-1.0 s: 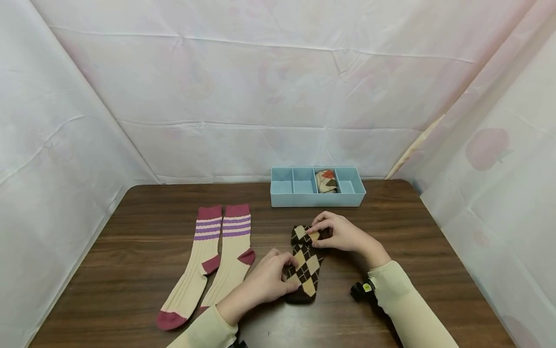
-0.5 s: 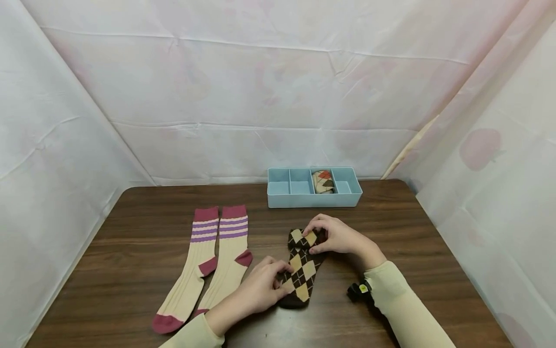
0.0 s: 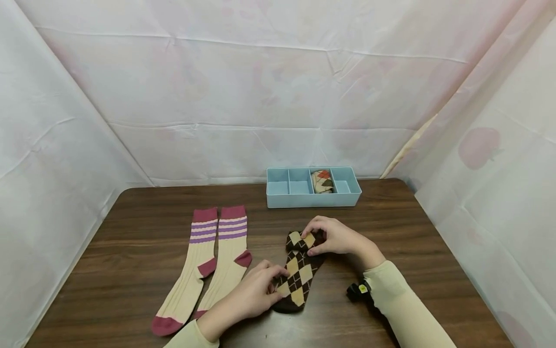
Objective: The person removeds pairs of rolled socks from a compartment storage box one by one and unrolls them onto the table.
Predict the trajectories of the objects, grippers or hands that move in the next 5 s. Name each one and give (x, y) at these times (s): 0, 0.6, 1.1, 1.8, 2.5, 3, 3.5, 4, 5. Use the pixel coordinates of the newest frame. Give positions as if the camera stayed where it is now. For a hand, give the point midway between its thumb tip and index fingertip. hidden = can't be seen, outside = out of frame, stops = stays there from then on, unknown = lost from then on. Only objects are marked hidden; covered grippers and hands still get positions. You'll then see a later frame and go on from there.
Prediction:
right hand: (304, 247) (306, 229) (304, 229) (304, 236) (304, 235) (305, 234) (311, 221) (310, 226) (306, 230)

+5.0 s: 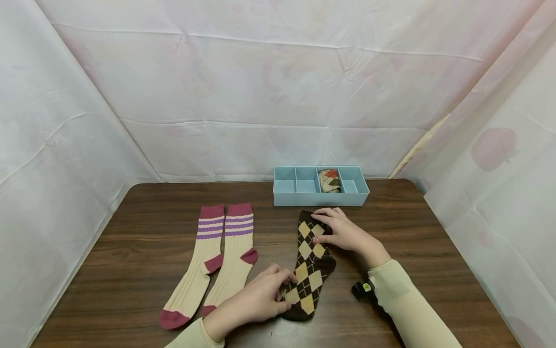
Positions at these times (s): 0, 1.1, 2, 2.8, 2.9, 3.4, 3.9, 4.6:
dark brown argyle sock: (312, 264) (311, 265) (311, 265) (312, 265) (312, 264) (310, 264) (293, 255) (276, 258)
left hand: (294, 298) (290, 302) (290, 304) (290, 302) (290, 302) (289, 298) (270, 290) (257, 289)
right hand: (312, 229) (312, 229) (313, 231) (313, 231) (313, 231) (314, 228) (300, 219) (284, 222)

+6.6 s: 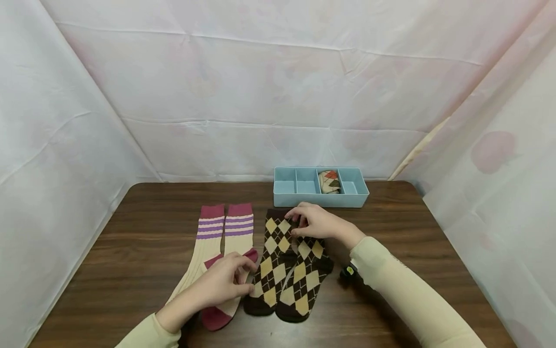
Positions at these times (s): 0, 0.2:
left hand: (254, 282) (253, 265)

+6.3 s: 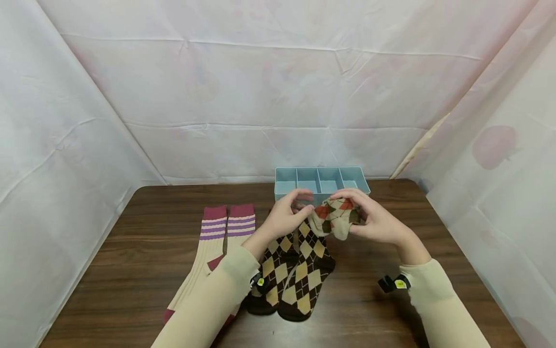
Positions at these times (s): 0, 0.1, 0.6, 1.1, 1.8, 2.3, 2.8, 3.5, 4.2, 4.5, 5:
beige and orange argyle sock pair: (334, 217) (334, 222) (337, 234) (343, 240) (346, 243) (365, 255) (381, 275) (377, 273) (377, 280) (377, 280) (376, 275)
left hand: (312, 200) (317, 206) (328, 224) (332, 236) (335, 242) (358, 255) (377, 279) (370, 277) (372, 283) stops
right hand: (338, 213) (337, 217) (345, 223) (352, 236) (345, 232) (367, 239) (380, 255) (379, 250) (379, 261) (379, 263) (376, 243)

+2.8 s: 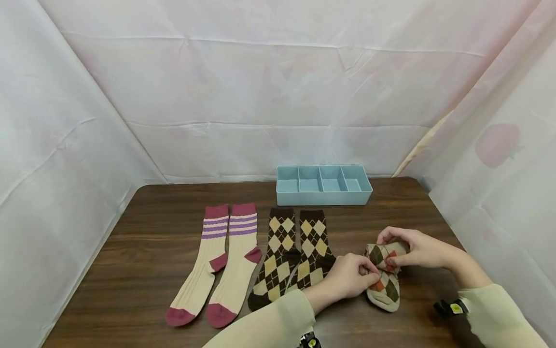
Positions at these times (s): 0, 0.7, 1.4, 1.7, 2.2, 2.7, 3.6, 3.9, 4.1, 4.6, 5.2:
right hand: (383, 254) (382, 249) (381, 259) (381, 262) (378, 241) (377, 235) (375, 244) (375, 235) (373, 226) (371, 222) (371, 227)

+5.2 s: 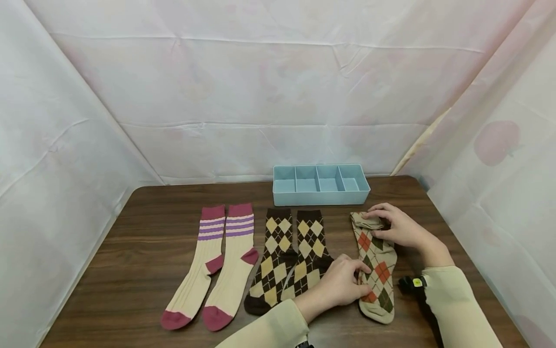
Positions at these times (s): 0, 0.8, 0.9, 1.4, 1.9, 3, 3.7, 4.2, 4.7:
left hand: (374, 284) (374, 285) (374, 287) (374, 289) (375, 289) (378, 300) (378, 301) (378, 299) (383, 301)
right hand: (368, 227) (370, 218) (369, 214) (366, 208) (366, 212) (373, 222) (372, 222) (374, 220) (377, 220)

